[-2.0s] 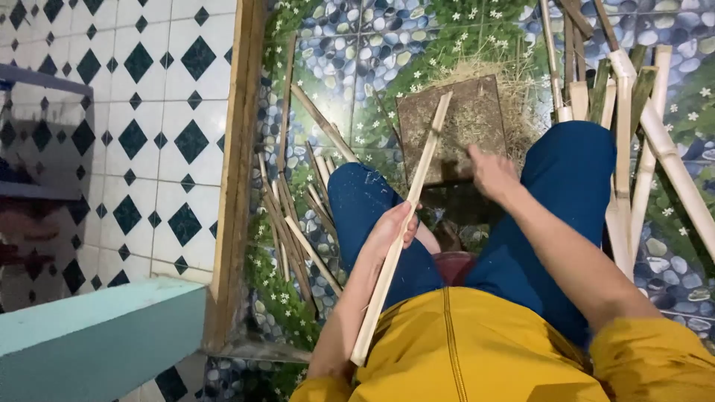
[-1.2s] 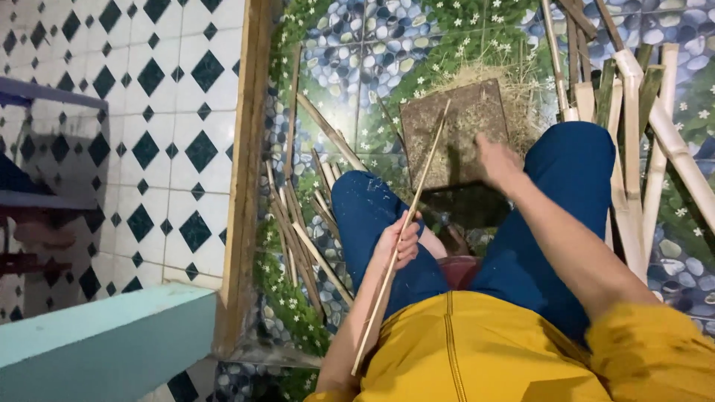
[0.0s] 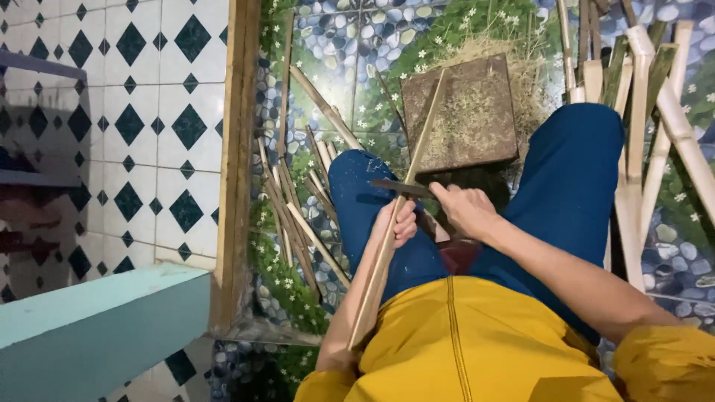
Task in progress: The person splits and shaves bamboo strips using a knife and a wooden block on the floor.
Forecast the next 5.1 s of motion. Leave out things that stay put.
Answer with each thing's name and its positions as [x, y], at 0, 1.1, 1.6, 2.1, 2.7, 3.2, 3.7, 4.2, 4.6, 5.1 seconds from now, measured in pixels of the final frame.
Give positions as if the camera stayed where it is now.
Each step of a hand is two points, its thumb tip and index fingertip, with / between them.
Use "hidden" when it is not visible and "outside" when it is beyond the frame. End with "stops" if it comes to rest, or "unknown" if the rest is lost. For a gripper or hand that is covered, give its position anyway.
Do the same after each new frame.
flat bamboo strip: [400, 204] [401, 205] [401, 207] [405, 198] [405, 199] [407, 208] [413, 204] [420, 177] [424, 166] [424, 171]
dark-bladed knife: [411, 189] [431, 151] [441, 153] [434, 182] [428, 178] [449, 163] [462, 137] [414, 194] [441, 160] [433, 164]
left hand: [404, 195]/[399, 217] [403, 188]/[414, 193] [403, 189]/[417, 194] [408, 185]/[411, 211] [407, 184]/[411, 210] [416, 194]/[424, 179] [416, 214]/[428, 216] [423, 209]/[417, 212] [421, 209]/[422, 208] [427, 215]/[418, 189]
right hand: [445, 203]/[436, 193] [462, 171]/[454, 163] [462, 172]/[458, 167] [463, 191]/[453, 185] [457, 193]/[447, 180] [464, 156]/[475, 160] [468, 165]/[469, 153] [451, 211]/[436, 193] [478, 183]/[462, 160] [467, 182]/[457, 173]

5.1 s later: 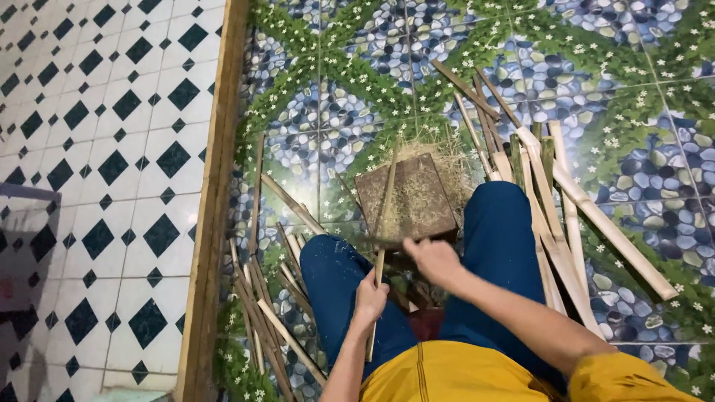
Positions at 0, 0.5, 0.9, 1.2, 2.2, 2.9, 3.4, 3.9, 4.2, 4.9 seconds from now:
flat bamboo strip: [381, 248] [379, 243] [379, 238] [375, 236] [374, 239] [382, 95] [325, 160] [303, 197] [289, 210] [276, 230]
dark-bladed knife: [389, 242] [386, 255] [387, 272] [394, 230] [408, 176] [383, 138] [351, 197] [379, 227] [405, 211] [377, 231]
left hand: [388, 287]/[378, 266] [386, 284]/[377, 268] [382, 289]/[380, 280] [381, 285]/[379, 275] [376, 289]/[374, 276] [395, 223]/[382, 217] [302, 216]/[280, 178] [261, 178]/[266, 175] [247, 204]/[279, 201] [239, 238]/[275, 231]
right hand: [420, 254]/[410, 248] [416, 256]/[407, 251] [424, 275]/[410, 270] [419, 240]/[414, 235] [428, 194]/[427, 188] [370, 177]/[379, 160] [365, 208]/[362, 191] [397, 235]/[389, 214] [411, 243]/[417, 234] [391, 252]/[386, 246]

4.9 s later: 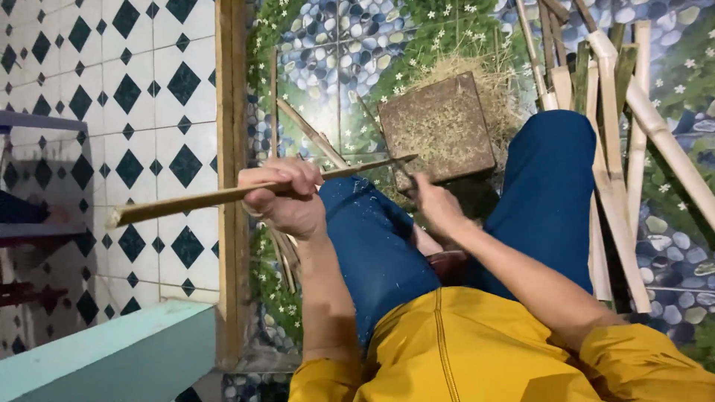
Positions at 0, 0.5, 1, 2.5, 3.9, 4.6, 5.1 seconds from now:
flat bamboo strip: [285, 184] [286, 193] [290, 199] [295, 195] [283, 178] [289, 176] [296, 173]
dark-bladed knife: [403, 170] [424, 167] [423, 168] [430, 168] [392, 170] [417, 162] [429, 158]
left hand: [244, 196]/[285, 184] [253, 201]/[287, 187] [262, 210]/[295, 193] [251, 205]/[288, 189] [267, 184]/[275, 174] [276, 164]/[291, 163] [251, 179]/[277, 168]
right hand: [418, 193]/[413, 186] [430, 187]/[434, 188] [441, 198]/[442, 194] [447, 198]/[444, 188] [395, 208]/[396, 185] [432, 187]/[426, 179] [435, 192]/[442, 182]

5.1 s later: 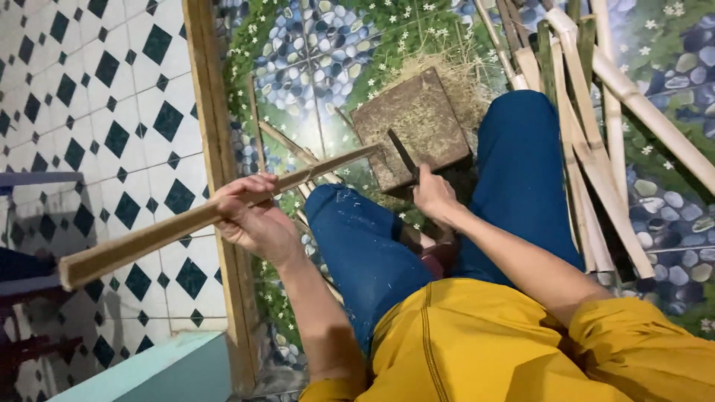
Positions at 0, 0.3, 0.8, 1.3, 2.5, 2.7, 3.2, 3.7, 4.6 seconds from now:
flat bamboo strip: [263, 191] [274, 189] [288, 206] [285, 213] [286, 213] [310, 193] [351, 159] [290, 210] [286, 213]
dark-bladed knife: [404, 156] [379, 156] [355, 186] [375, 172] [420, 163] [422, 163] [417, 156] [413, 175] [410, 169]
left hand: [218, 204]/[244, 189] [228, 218]/[255, 185] [233, 265]/[266, 227] [240, 276]/[268, 235] [209, 283]/[247, 244] [227, 269]/[260, 236] [307, 163]/[300, 178] [248, 217]/[268, 203] [245, 266]/[294, 228]
right hand: [415, 189]/[421, 178] [405, 188]/[398, 168] [397, 207]/[378, 190] [418, 206]/[406, 191] [431, 189]/[433, 179] [439, 187]/[434, 162] [452, 187]/[438, 171] [440, 214]/[432, 188] [424, 195]/[422, 188]

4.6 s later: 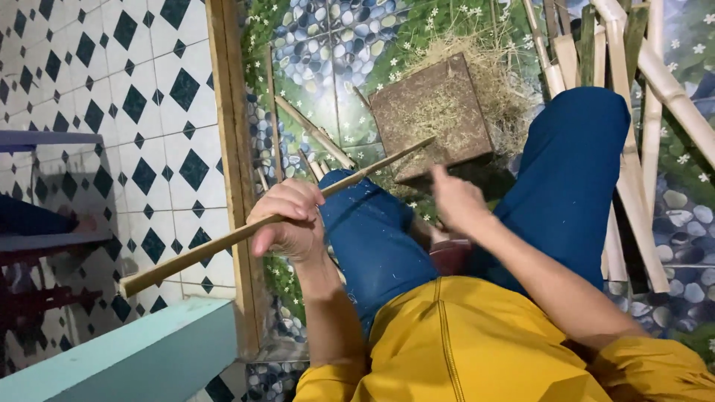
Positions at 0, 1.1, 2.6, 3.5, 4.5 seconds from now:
flat bamboo strip: [296, 208] [299, 212] [296, 206] [307, 190] [250, 160]
dark-bladed knife: [427, 162] [407, 169] [439, 158] [406, 162] [408, 134]
left hand: [253, 259]/[304, 222] [266, 260]/[314, 229] [257, 221]/[301, 207] [273, 191]/[302, 183] [112, 187]/[165, 143]
right hand: [439, 191]/[437, 183] [433, 194]/[424, 175] [447, 204]/[448, 181] [416, 194]/[418, 183] [422, 176]/[423, 157]

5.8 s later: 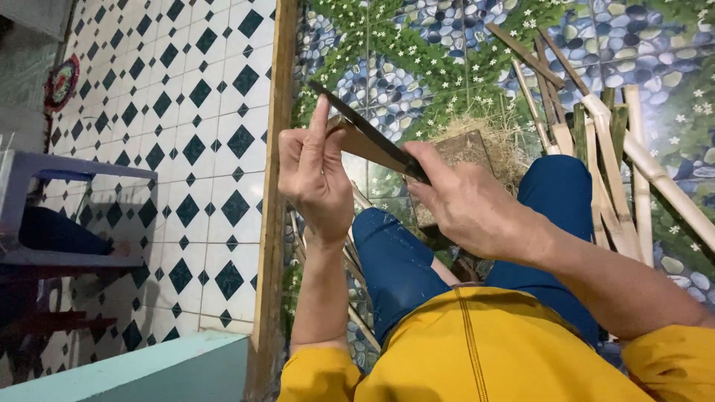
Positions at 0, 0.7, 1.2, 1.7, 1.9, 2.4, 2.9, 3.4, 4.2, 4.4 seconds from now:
flat bamboo strip: [366, 145] [363, 145] [372, 150] [377, 153] [375, 159] [388, 164] [379, 164] [380, 165] [371, 175] [371, 180]
dark-bladed knife: [374, 135] [389, 148] [399, 169] [399, 159] [438, 181] [402, 186] [415, 181] [428, 186] [414, 183] [449, 197]
left hand: [334, 128]/[325, 99] [329, 129]/[325, 106] [317, 128]/[308, 107] [317, 137]/[322, 115] [317, 141]/[319, 127] [328, 159]/[330, 147] [328, 159]/[323, 143] [330, 158]/[326, 142] [319, 175]/[330, 167] [318, 187]/[332, 178]
right hand: [419, 185]/[405, 154] [424, 198]/[421, 167] [411, 214]/[412, 189] [410, 203]/[403, 177] [457, 225]/[459, 209] [425, 219]/[415, 189] [443, 224]/[436, 201] [457, 233]/[447, 206] [437, 227]/[435, 202] [463, 227]/[464, 216]

